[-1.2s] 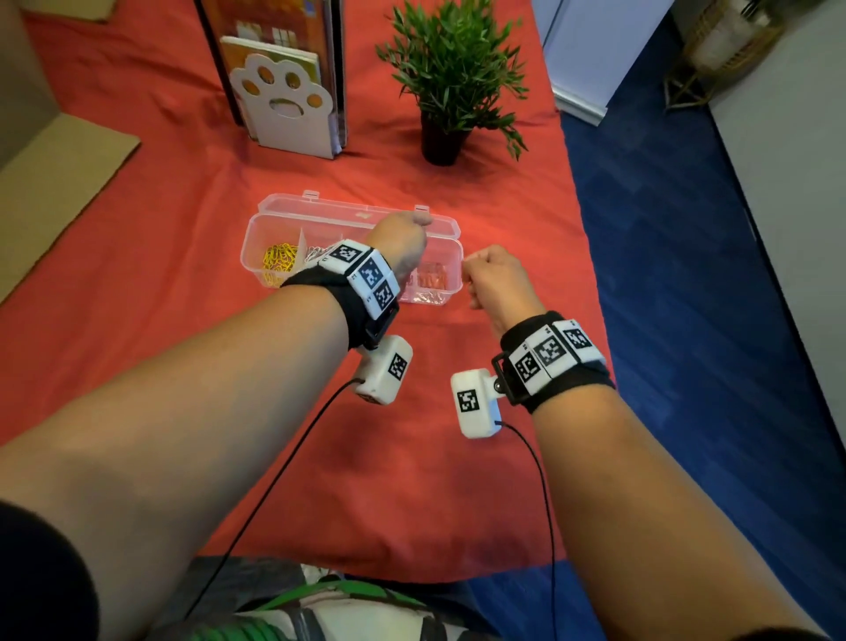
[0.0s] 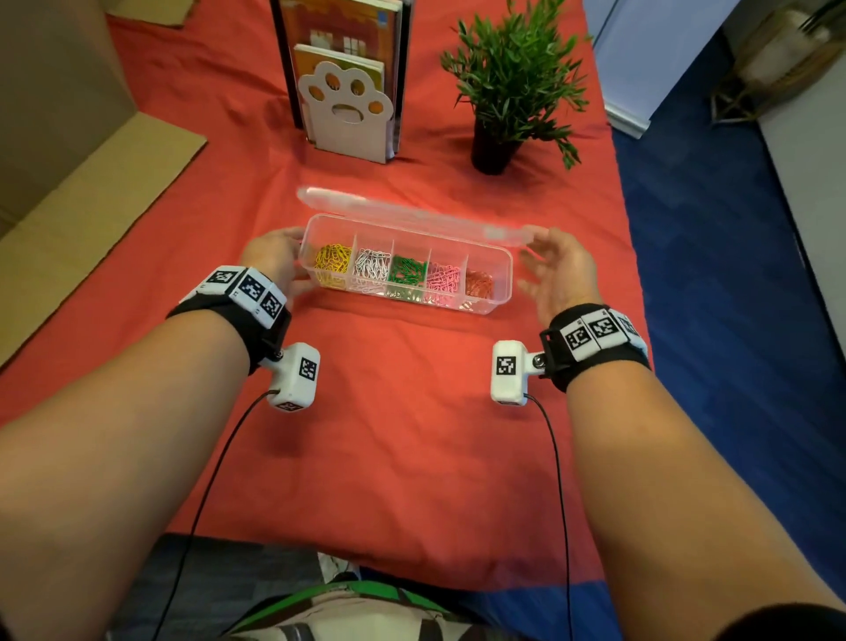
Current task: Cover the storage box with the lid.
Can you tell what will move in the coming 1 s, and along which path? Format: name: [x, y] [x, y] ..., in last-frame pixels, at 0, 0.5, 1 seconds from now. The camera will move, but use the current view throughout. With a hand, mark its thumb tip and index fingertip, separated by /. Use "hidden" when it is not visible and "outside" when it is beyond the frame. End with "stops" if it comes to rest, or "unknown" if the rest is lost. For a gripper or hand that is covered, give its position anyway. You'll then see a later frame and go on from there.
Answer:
clear plastic storage box lid: [416, 217] [407, 250] [410, 252]
right hand: [536, 233]/[519, 228] [473, 297]/[469, 257] [357, 279]/[368, 229]

